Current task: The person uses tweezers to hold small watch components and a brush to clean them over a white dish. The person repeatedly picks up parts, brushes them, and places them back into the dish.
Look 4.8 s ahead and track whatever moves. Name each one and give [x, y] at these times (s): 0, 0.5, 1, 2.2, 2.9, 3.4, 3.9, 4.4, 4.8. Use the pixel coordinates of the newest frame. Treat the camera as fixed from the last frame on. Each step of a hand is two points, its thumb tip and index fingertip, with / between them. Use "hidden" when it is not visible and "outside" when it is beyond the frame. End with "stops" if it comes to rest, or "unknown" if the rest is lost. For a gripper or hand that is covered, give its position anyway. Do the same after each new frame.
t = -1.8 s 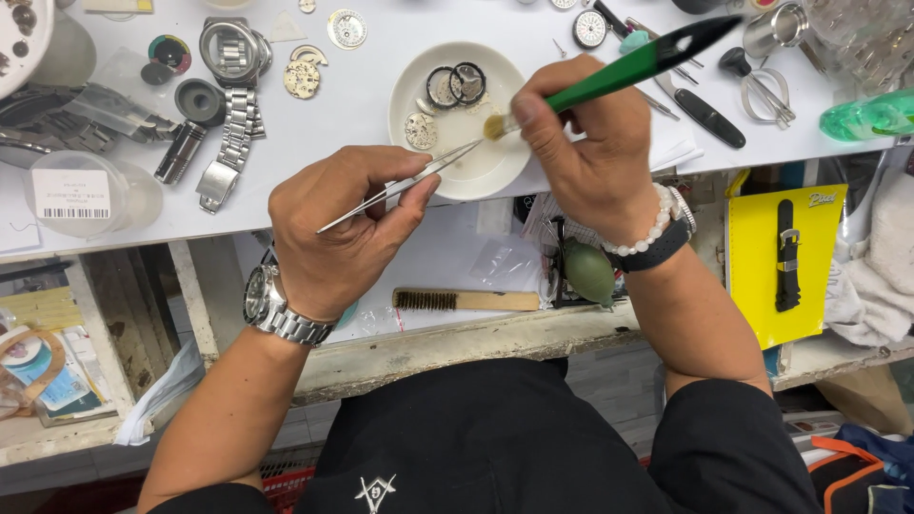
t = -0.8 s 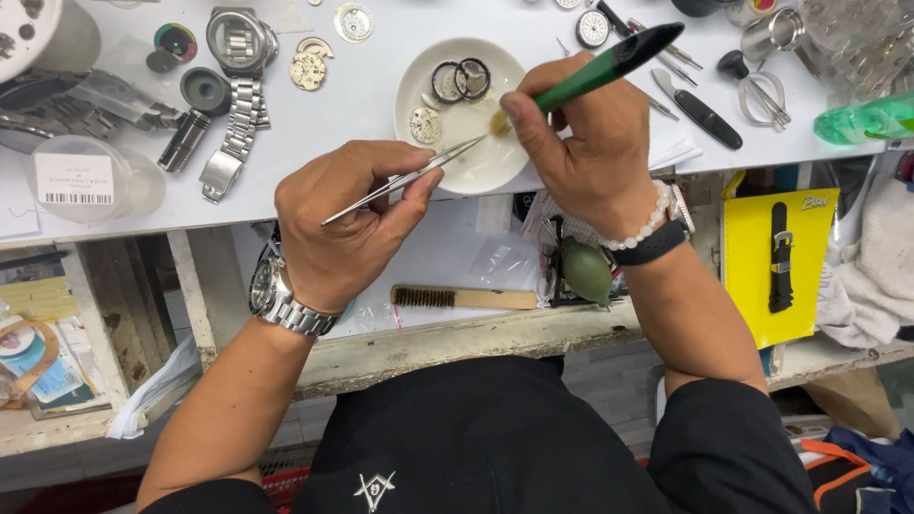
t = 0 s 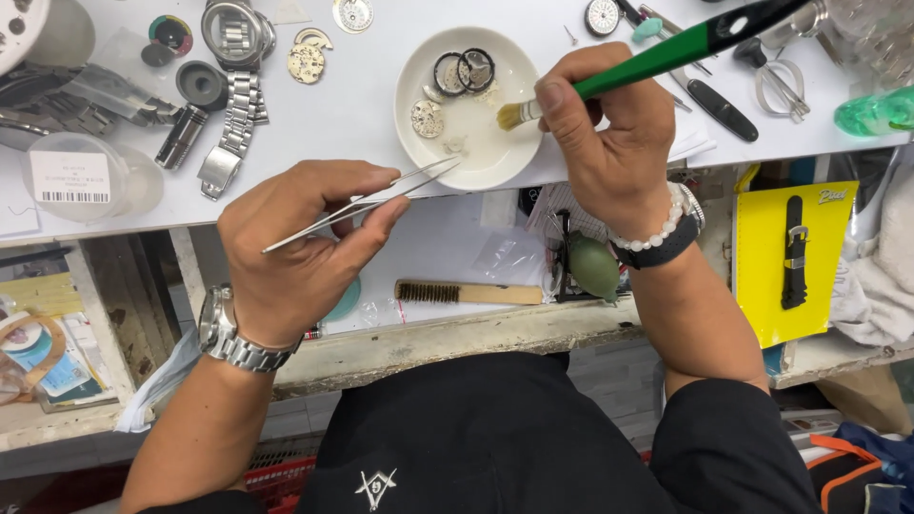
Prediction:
metal tweezers: [364, 203] [370, 196] [417, 183] [440, 202] [436, 210] [397, 146] [409, 168] stops
green-handled brush: [650, 61] [639, 74] [668, 61] [612, 44] [590, 52] [652, 25] [631, 49] [588, 60] [584, 60]
left hand: [401, 199]/[381, 180] [408, 186]/[389, 171] [452, 182]/[432, 160] [438, 190]/[451, 185] [441, 189]/[451, 185] [432, 142]/[408, 135] [434, 163]/[423, 147] stops
right hand: [551, 83]/[552, 85] [536, 97]/[536, 103] [562, 77]/[562, 87] [530, 70]/[539, 77] [508, 99]/[513, 101] [565, 52]/[568, 63] [540, 75]/[544, 84] [509, 89]/[521, 90] [507, 89]/[517, 90]

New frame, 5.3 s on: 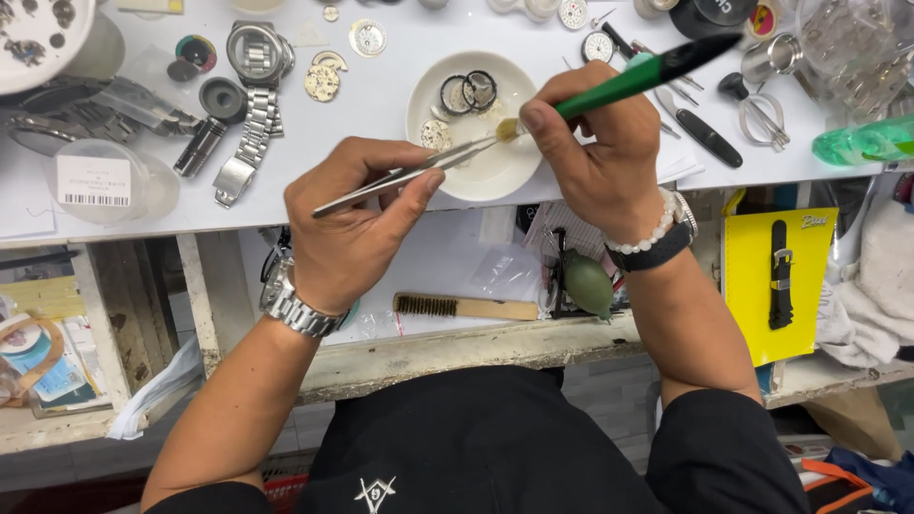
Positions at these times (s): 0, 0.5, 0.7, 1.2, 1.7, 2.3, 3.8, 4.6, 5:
metal tweezers: [406, 176] [344, 193] [346, 200] [368, 204] [376, 189] [409, 171] [443, 209] [450, 219] [452, 219]
green-handled brush: [620, 86] [562, 144] [598, 130] [605, 115] [611, 111] [635, 96] [621, 84] [601, 76] [604, 73]
left hand: [433, 173]/[422, 152] [379, 186]/[357, 165] [381, 193]/[362, 175] [402, 199]/[384, 181] [410, 181]/[395, 161] [439, 168]/[428, 149] [452, 204]/[456, 197] [463, 201]/[449, 217] [464, 201]/[447, 217]
right hand: [531, 106]/[533, 111] [482, 148]/[484, 148] [507, 136]/[509, 137] [513, 123]/[515, 125] [522, 117]/[521, 123] [546, 94]/[550, 103] [540, 96]/[542, 108] [525, 98]/[535, 104] [528, 97]/[536, 103]

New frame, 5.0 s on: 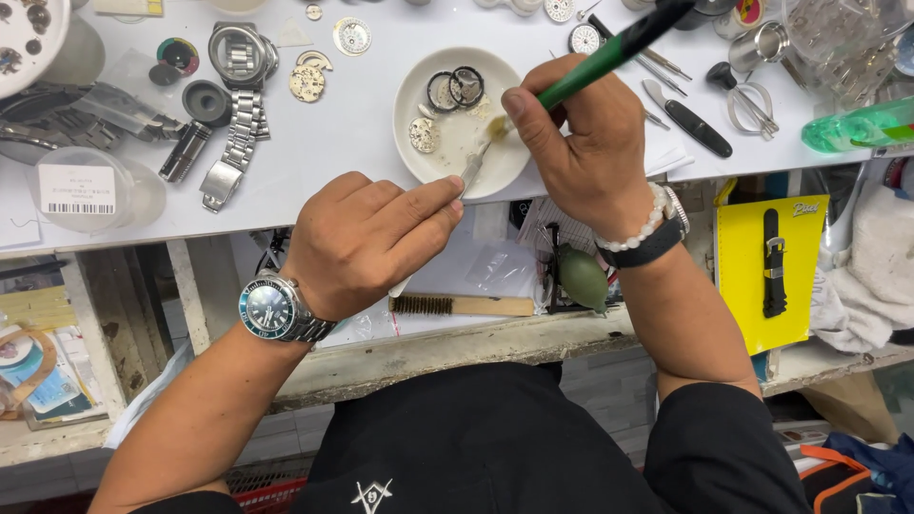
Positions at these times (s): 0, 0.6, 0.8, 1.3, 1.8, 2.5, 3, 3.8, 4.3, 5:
metal tweezers: [443, 217] [404, 163] [395, 137] [393, 132] [362, 173] [370, 183] [371, 184] [396, 182] stops
green-handled brush: [591, 67] [635, 79] [604, 110] [601, 105] [631, 87] [637, 92] [539, 84] [643, 77] [580, 93] [611, 65]
left hand: [455, 199]/[438, 216] [438, 153]/[419, 154] [433, 131]/[413, 140] [433, 124]/[412, 134] [395, 170]/[379, 146] [402, 177]/[387, 159] [402, 177]/[391, 163] [425, 186]/[405, 162] stops
right hand: [516, 93]/[524, 98] [544, 97]/[552, 107] [520, 123]/[527, 133] [520, 116]/[526, 125] [543, 97]/[544, 108] [551, 96]/[551, 107] [468, 111]/[475, 110] [548, 95]/[548, 107] [506, 105]/[510, 111] [528, 88]/[533, 100]

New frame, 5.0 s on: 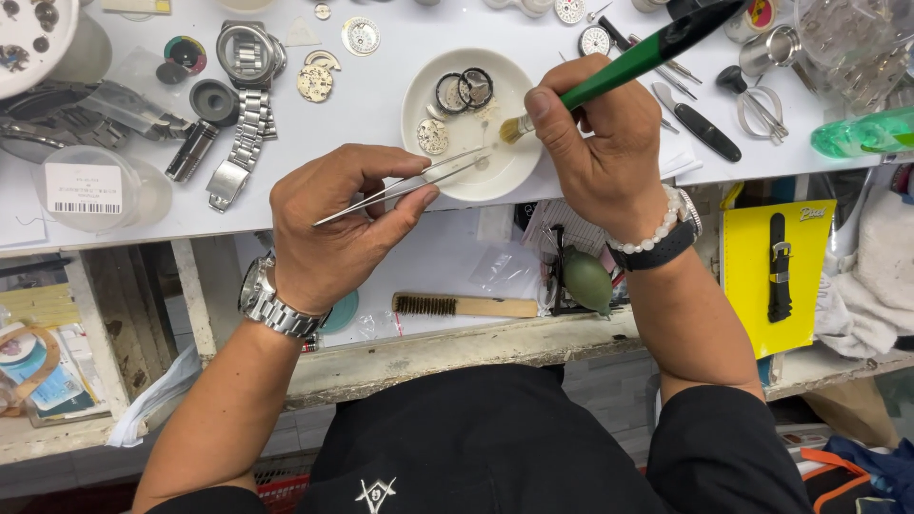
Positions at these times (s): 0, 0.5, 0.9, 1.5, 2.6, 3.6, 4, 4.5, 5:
metal tweezers: [404, 186] [407, 183] [405, 186] [406, 189] [412, 185] [413, 179] [420, 175] [438, 196] [452, 222]
green-handled brush: [623, 69] [603, 81] [584, 93] [586, 99] [602, 87] [653, 74] [640, 73] [666, 75] [661, 84]
left hand: [431, 185]/[415, 167] [435, 183]/[419, 165] [435, 187]/[423, 170] [429, 184]/[418, 171] [437, 187]/[426, 170] [442, 180]/[423, 159] [447, 181]/[428, 157] [455, 194]/[454, 190] [455, 211]/[469, 216]
right hand: [539, 91]/[543, 102] [530, 102]/[533, 109] [515, 111]/[521, 114] [522, 112]/[519, 124] [530, 110]/[534, 119] [567, 88]/[564, 95] [555, 88]/[554, 97] [575, 81]/[575, 90] [572, 93]/[569, 99]

